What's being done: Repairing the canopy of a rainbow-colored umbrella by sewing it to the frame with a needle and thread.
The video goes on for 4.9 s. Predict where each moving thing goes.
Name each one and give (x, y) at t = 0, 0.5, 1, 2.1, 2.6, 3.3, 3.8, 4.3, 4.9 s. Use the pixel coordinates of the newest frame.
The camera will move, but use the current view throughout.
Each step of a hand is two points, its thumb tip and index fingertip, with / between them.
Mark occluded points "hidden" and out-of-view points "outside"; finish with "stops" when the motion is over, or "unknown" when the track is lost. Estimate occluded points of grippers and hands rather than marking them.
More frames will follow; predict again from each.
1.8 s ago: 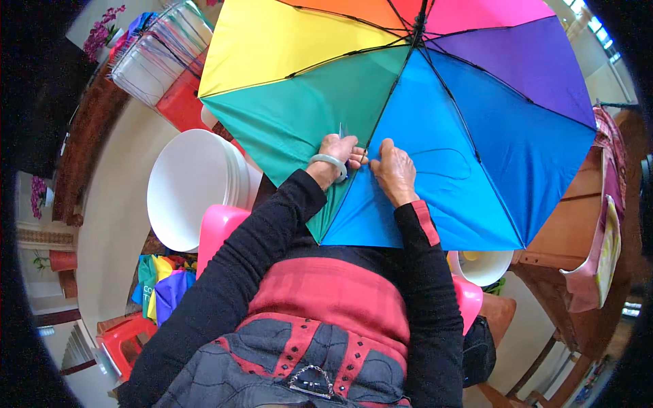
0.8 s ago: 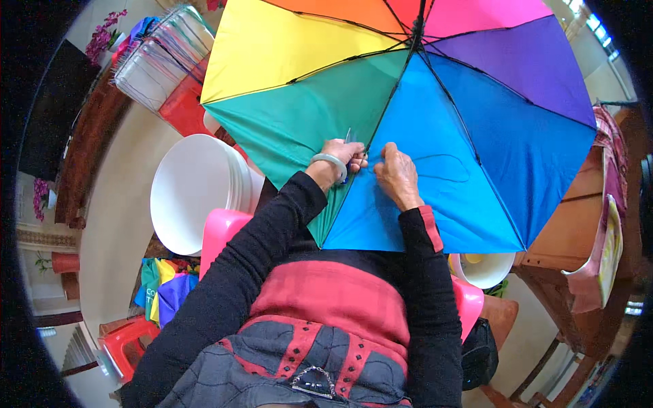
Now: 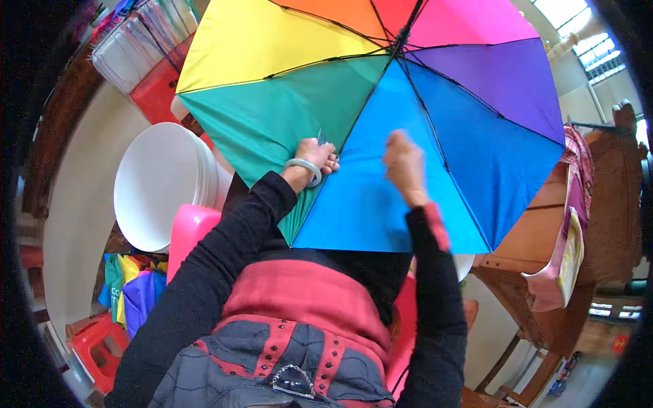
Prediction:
small thread snips: (319, 140) (326, 143) hidden (310, 98) (321, 106) (322, 109) (308, 84) (311, 95) (324, 106)
sewing needle with thread: (389, 143) (631, 223) (617, 128) (475, 97) (531, 138) (551, 93) (322, 104) (546, 60) (568, 148)
left hand: (332, 147)/(331, 153) (337, 155)/(329, 155) (330, 114)/(333, 111) (320, 104)/(315, 109) (320, 116)/(311, 110) (328, 108)/(324, 108) (321, 89)/(319, 95) (320, 98)/(318, 105) (325, 112)/(324, 113)
right hand: (387, 144)/(387, 143) (633, 232)/(630, 235) (623, 126)/(618, 115) (484, 93)/(486, 91) (544, 134)/(544, 134) (559, 91)/(556, 89) (321, 111)/(320, 106) (556, 60)/(549, 51) (588, 152)/(584, 142)

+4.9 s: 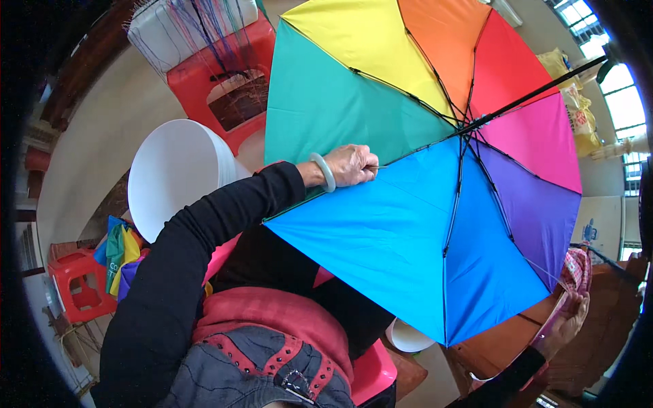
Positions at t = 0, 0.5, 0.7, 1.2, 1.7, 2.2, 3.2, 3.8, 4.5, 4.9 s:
small thread snips: (371, 167) (358, 168) (349, 158) (351, 158) (342, 156) (343, 164) (370, 130) (154, 56) (110, 54) (120, 93)
sewing needle with thread: (569, 292) (594, 331) (599, 340) (591, 345) (573, 309) (377, 181) (386, 178) (300, 36) (147, 46) (156, 39)
left hand: (369, 176)/(369, 174) (354, 171)/(352, 167) (359, 170)/(357, 169) (360, 168)/(357, 171) (357, 165)/(352, 166) (353, 168)/(349, 166) (387, 140)/(379, 149) (188, 44)/(190, 52) (130, 49)/(129, 57) (127, 83)/(142, 85)
right hand: (583, 306)/(586, 294) (591, 342)/(597, 334) (597, 353)/(601, 342) (590, 346)/(595, 335) (572, 321)/(576, 312) (377, 183)/(383, 181) (393, 174)/(394, 174) (508, 74)/(498, 67) (171, 58)/(172, 47) (158, 38)/(160, 39)

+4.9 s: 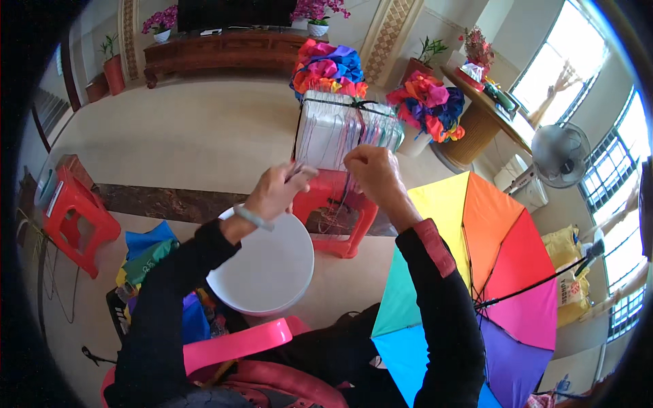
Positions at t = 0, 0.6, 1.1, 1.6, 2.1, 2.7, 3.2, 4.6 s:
rainbow umbrella: (475, 305) (475, 305) (475, 305) (475, 305) (475, 305) (475, 305) (475, 305) (485, 313)
small thread snips: (295, 172) (278, 231) (285, 247) (319, 259) (390, 253) (403, 131) (393, 121) hidden
sewing needle with thread: (346, 163) (337, 123) (333, 118) hidden hidden hidden hidden hidden
left hand: (312, 177)/(312, 183) (288, 229)/(295, 236) (295, 244)/(301, 251) (322, 232)/(338, 237) (358, 281)/(364, 281) (363, 358)/(367, 351) (355, 367)/(350, 367) (354, 344)/(359, 335)
right hand: (350, 165)/(346, 164) (337, 124)/(341, 127) (334, 119)/(341, 118) (330, 269)/(330, 264) (394, 274)/(394, 275) (409, 154)/(408, 154) (401, 126)/(403, 125) (519, 281)/(524, 278)

